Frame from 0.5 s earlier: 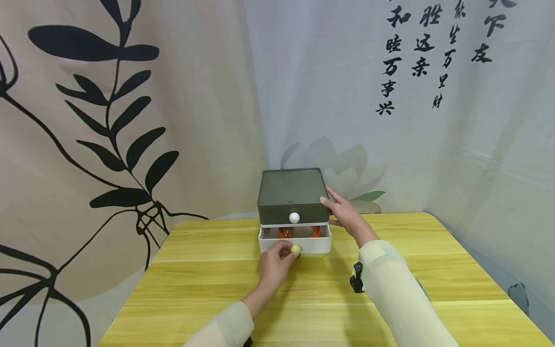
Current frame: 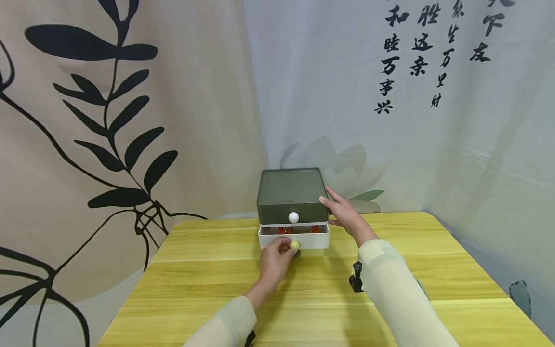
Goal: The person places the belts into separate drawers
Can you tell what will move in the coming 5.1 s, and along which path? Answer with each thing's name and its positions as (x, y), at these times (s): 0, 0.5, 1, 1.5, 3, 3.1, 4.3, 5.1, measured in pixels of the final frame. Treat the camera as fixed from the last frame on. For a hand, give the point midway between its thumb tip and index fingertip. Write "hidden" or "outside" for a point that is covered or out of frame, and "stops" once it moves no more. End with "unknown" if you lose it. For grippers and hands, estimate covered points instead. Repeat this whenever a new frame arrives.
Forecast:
left hand: (289, 246) (290, 242) (289, 240) (288, 237) (256, 215) (252, 209) (263, 191) (263, 191)

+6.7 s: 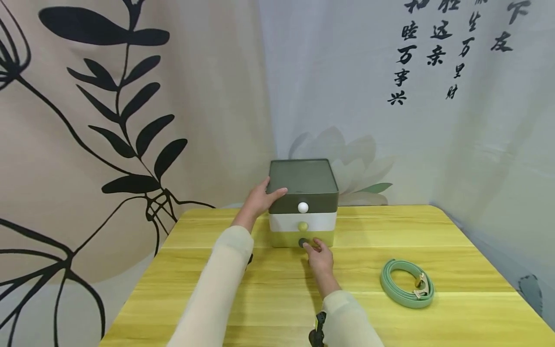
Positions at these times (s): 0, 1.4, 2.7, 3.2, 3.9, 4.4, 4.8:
yellow-green drawer with dark knob: (303, 239) (302, 239) (303, 245) (304, 248) (305, 250) stops
right hand: (304, 241) (299, 241) (300, 249) (301, 253) (302, 259) (302, 262) (302, 264)

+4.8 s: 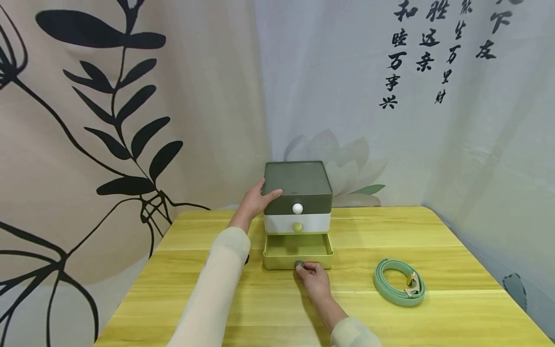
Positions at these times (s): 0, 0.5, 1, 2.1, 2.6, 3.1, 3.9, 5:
right hand: (295, 265) (294, 267) (295, 271) (295, 272) (296, 275) (302, 278) (328, 267) (376, 252)

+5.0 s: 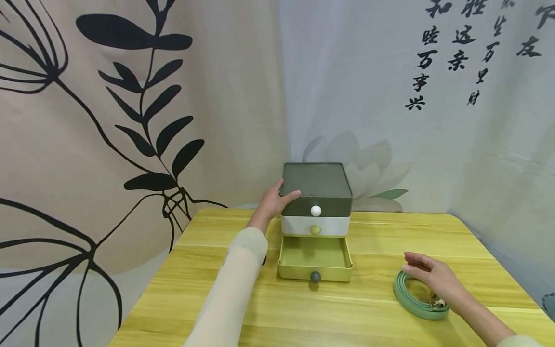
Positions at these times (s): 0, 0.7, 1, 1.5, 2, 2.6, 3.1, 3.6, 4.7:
coiled green belt: (421, 294) (421, 294) (421, 294) (421, 294) (422, 294) (420, 292) (417, 286) (411, 282) (390, 260)
right hand: (398, 260) (424, 270) (426, 280) (428, 286) (429, 294) (427, 295) (423, 290) (416, 285) (395, 263)

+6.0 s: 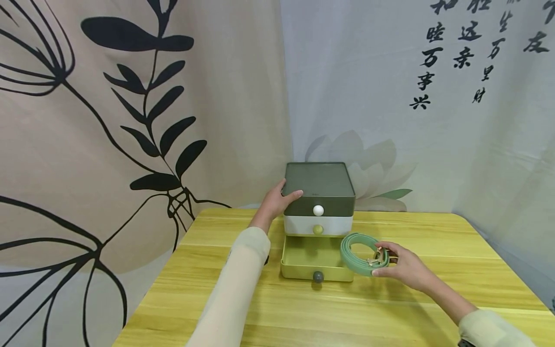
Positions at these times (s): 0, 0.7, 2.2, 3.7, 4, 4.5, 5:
coiled green belt: (364, 254) (350, 259) (326, 259) (311, 254) (310, 254) (311, 252) (305, 254)
right hand: (368, 256) (354, 260) (327, 260) (312, 254) (311, 254) (312, 251) (316, 247)

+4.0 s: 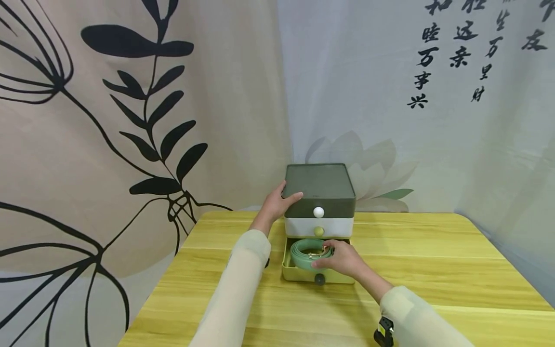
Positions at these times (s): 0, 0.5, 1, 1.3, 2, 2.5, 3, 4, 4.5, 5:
right hand: (312, 254) (314, 252) (318, 248) (319, 247) (317, 249) (316, 256) (314, 261) (313, 279) stops

